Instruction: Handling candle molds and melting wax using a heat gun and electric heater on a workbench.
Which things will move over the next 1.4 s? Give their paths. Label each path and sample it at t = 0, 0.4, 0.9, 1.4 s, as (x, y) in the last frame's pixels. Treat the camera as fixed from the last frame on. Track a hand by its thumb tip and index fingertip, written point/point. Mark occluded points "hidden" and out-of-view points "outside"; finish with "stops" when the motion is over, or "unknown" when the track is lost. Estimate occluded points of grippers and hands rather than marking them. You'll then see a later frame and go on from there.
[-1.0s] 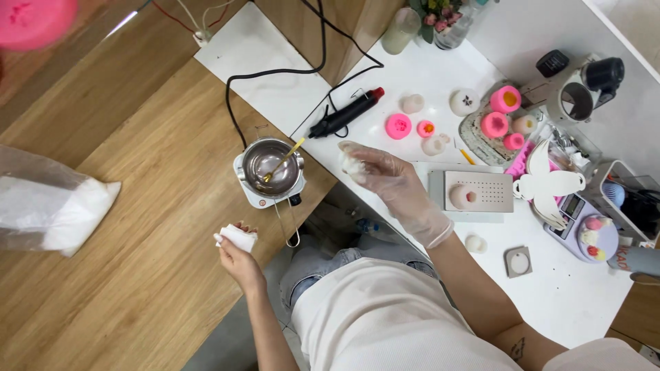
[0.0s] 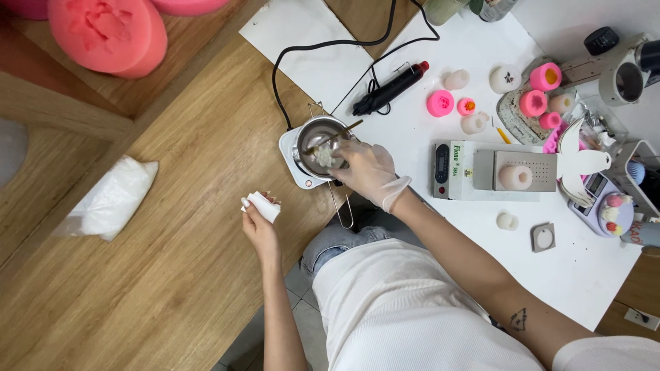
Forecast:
folded white tissue: (262, 206) (276, 209) (294, 214) (309, 216)
long gold stirring spoon: (334, 137) (343, 148) (332, 145) (335, 136)
left hand: (245, 202)/(263, 195) (261, 201)/(280, 201) (282, 202)/(299, 205) (296, 205)/(316, 209)
right hand: (331, 171)/(332, 156) (357, 142)/(367, 121) (359, 131)/(360, 129) (345, 124)/(340, 123)

